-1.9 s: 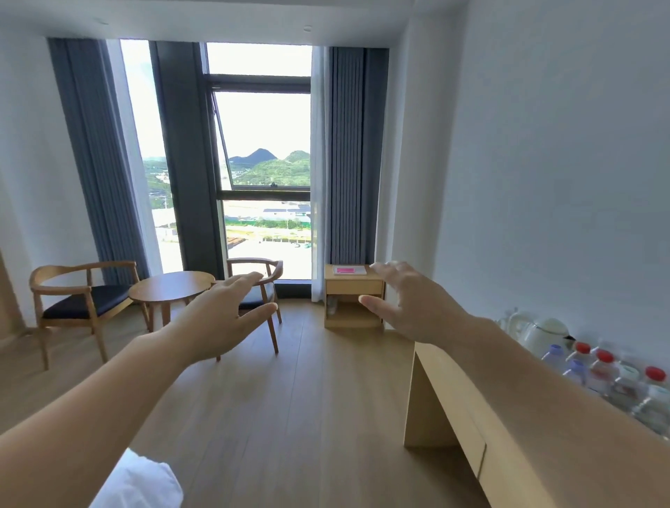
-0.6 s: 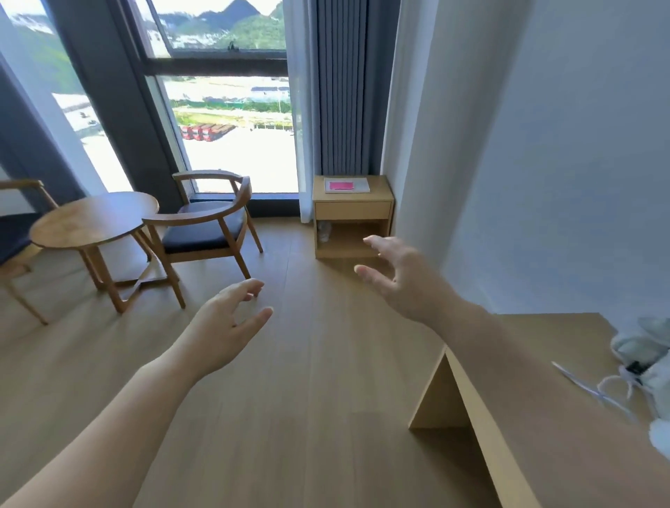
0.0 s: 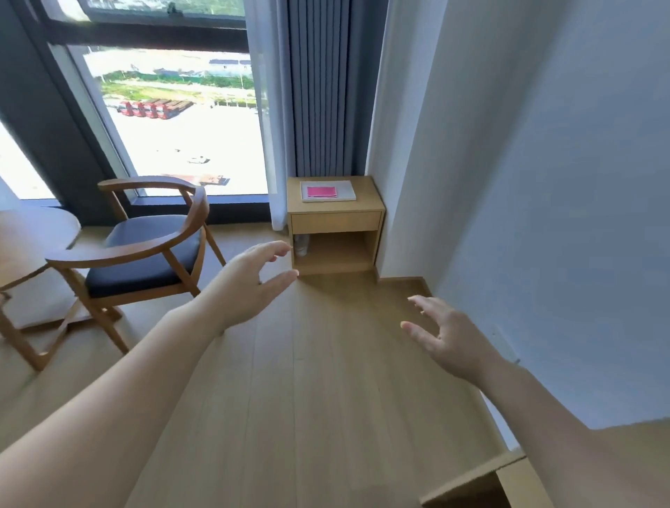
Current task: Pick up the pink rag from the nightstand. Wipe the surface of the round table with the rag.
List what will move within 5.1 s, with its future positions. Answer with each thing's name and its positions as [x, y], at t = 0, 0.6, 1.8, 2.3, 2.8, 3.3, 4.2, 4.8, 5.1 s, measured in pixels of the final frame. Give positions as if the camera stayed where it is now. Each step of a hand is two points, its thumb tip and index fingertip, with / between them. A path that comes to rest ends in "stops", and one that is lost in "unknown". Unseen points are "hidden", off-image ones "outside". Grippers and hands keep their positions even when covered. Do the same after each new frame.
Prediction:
pink rag: [321, 192] [321, 192] [321, 192] [321, 192] [323, 191] [321, 176] [286, 46] [241, 66] [204, 86]
left hand: [294, 271]/[289, 241] [332, 197]/[330, 186] [318, 139]/[315, 136] [314, 157]/[313, 157] [309, 186]/[313, 187] [310, 173]/[312, 176] [272, 53]/[272, 45] [233, 62]/[226, 55] [214, 77]/[196, 74]
right hand: [402, 323]/[407, 297] [400, 219]/[405, 213] [354, 142]/[357, 142] [343, 159]/[342, 159] [336, 188]/[336, 189] [332, 176]/[330, 177] [289, 38]/[286, 39] [232, 47]/[232, 49] [181, 65]/[180, 66]

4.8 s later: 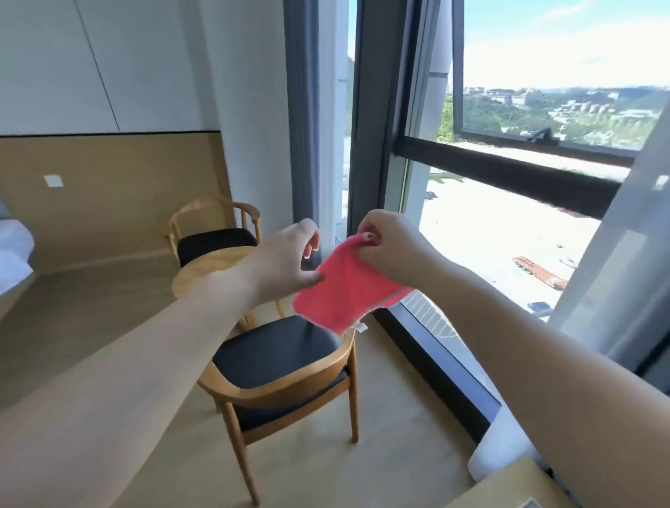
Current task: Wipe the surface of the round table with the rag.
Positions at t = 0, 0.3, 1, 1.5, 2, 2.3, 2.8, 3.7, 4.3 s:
pink rag: [349, 285] [192, 296] [146, 260] [132, 248] [87, 236] [98, 234] [155, 227] [174, 258] [187, 281]
left hand: [331, 271]/[319, 253] [202, 295]/[204, 271] [145, 249]/[156, 241] [106, 231]/[119, 233] [78, 225]/[81, 226] [91, 224]/[93, 223] [145, 223]/[148, 223] [179, 245]/[187, 245] [185, 262]/[190, 264]
right hand: [365, 240]/[359, 244] [196, 247]/[197, 247] [136, 246]/[135, 244] [155, 226]/[142, 230] [109, 220]/[104, 226] [126, 225]/[113, 226] [177, 225]/[173, 229] [195, 256]/[197, 259] [183, 280]/[193, 280]

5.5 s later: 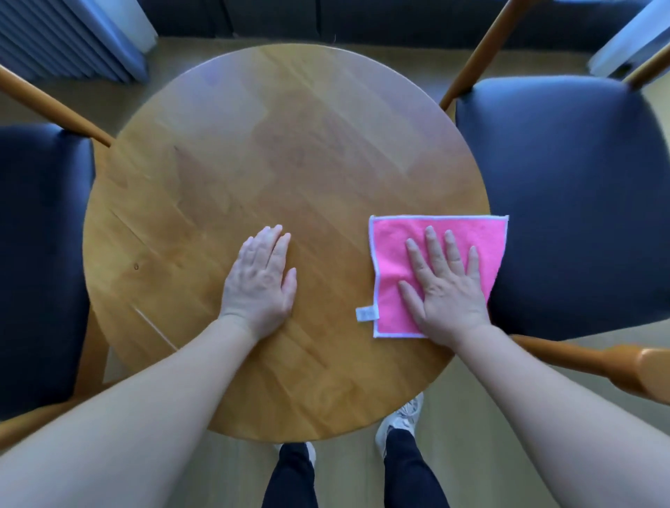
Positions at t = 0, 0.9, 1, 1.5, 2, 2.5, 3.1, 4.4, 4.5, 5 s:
pink rag: [434, 275] [357, 284] [344, 294] [349, 290] [438, 186] [403, 193] [334, 220] [348, 130] [332, 147] [331, 152]
left hand: [291, 269]/[280, 239] [273, 262]/[265, 228] [270, 260]/[266, 227] [260, 222]/[260, 195] [253, 199]/[249, 169] [257, 194]/[253, 167] [261, 191]/[252, 165] [250, 185]/[232, 163] [251, 185]/[231, 165] [254, 189]/[235, 166]
right hand: [403, 280]/[413, 237] [309, 289]/[333, 248] [294, 306]/[313, 261] [305, 302]/[323, 253] [412, 183]/[443, 150] [359, 190]/[389, 153] [292, 231]/[311, 188] [306, 136]/[325, 97] [289, 159]/[305, 115] [298, 164]/[302, 126]

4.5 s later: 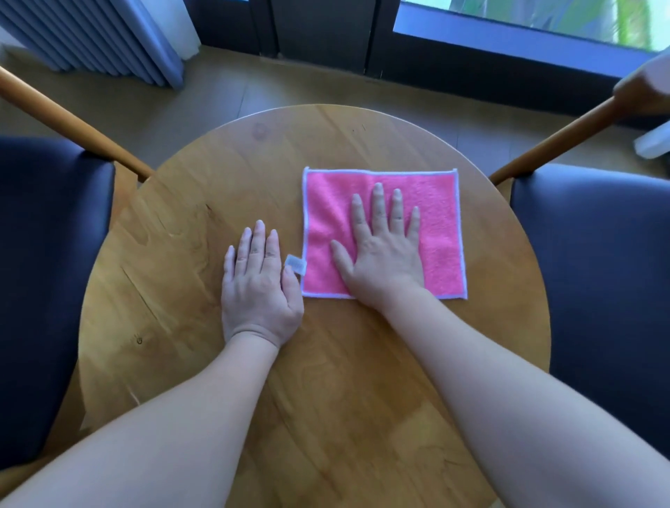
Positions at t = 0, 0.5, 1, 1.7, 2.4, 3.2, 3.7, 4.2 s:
pink rag: [382, 233] [382, 241] [379, 152] [321, 252] [285, 299] [239, 181] [246, 294] [214, 244]
left hand: [285, 267]/[265, 234] [288, 271]/[269, 235] [283, 268]/[270, 233] [238, 295]/[230, 263] [161, 346]/[134, 305] [165, 342]/[140, 305] [160, 343]/[130, 307] [159, 343]/[124, 305]
right hand: [333, 239]/[357, 191] [343, 251]/[352, 203] [339, 143]/[368, 108] [274, 268]/[286, 217] [245, 326]/[244, 269] [183, 189]/[206, 140] [205, 326]/[212, 266] [164, 266]/[180, 210]

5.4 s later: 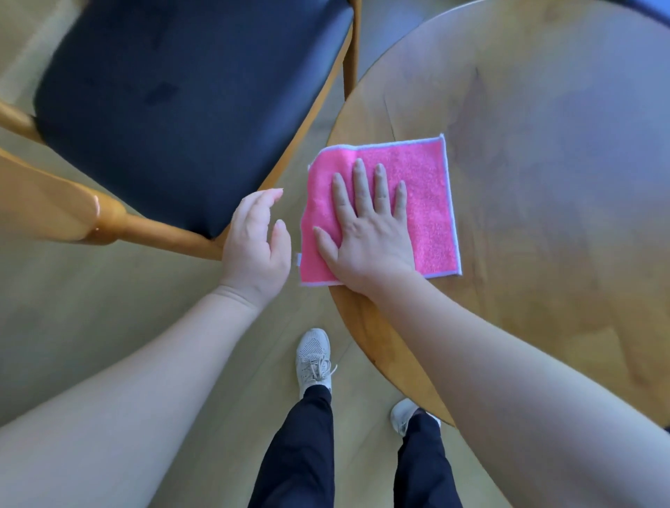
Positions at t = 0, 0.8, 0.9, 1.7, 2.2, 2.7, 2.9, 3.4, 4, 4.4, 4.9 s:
pink rag: [379, 212] [453, 357] [465, 361] [539, 148] [491, 218] [458, 265] [466, 204] [476, 112] [432, 246] [416, 316] [371, 323]
left hand: [274, 221]/[275, 193] [354, 264]/[345, 233] [366, 259]/[353, 224] [363, 234]/[349, 192] [366, 232]/[349, 192] [368, 230]/[350, 191] [368, 233]/[350, 192] [367, 231]/[350, 190] [346, 224]/[335, 193] [277, 303]/[271, 277] [257, 317]/[266, 300]
right hand: [318, 224]/[339, 170] [417, 409]/[409, 351] [432, 411]/[420, 353] [493, 145]/[519, 104] [442, 221]/[466, 173] [412, 283]/[418, 230] [422, 217]/[428, 167] [428, 115]/[453, 72] [388, 263]/[395, 209] [377, 380]/[356, 327] [350, 367]/[367, 350]

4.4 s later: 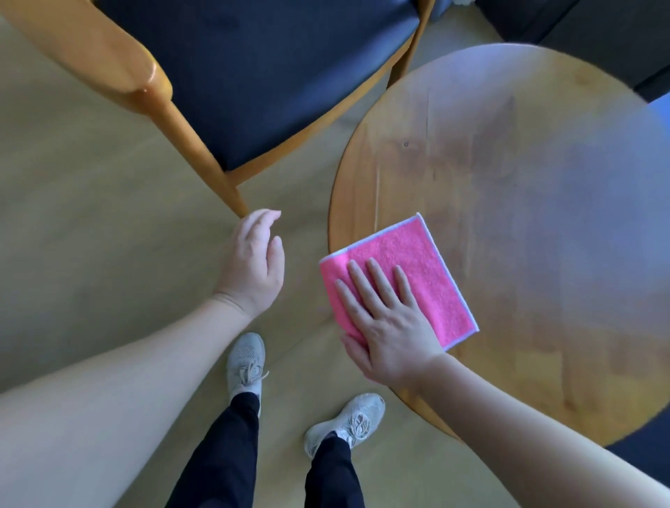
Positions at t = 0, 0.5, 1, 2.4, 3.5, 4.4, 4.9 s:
pink rag: [396, 288] [354, 283] [351, 201] [503, 70] [632, 125] outside outside
left hand: [275, 234]/[275, 214] [251, 244]/[263, 233] [264, 190]/[274, 188] [398, 92]/[395, 89] [553, 129]/[544, 117] [605, 181]/[594, 167] [597, 208]/[593, 192]
right hand: [343, 336]/[339, 284] [323, 316]/[342, 308] [315, 222]/[328, 217] [467, 49]/[469, 57] [615, 93]/[617, 92] outside outside

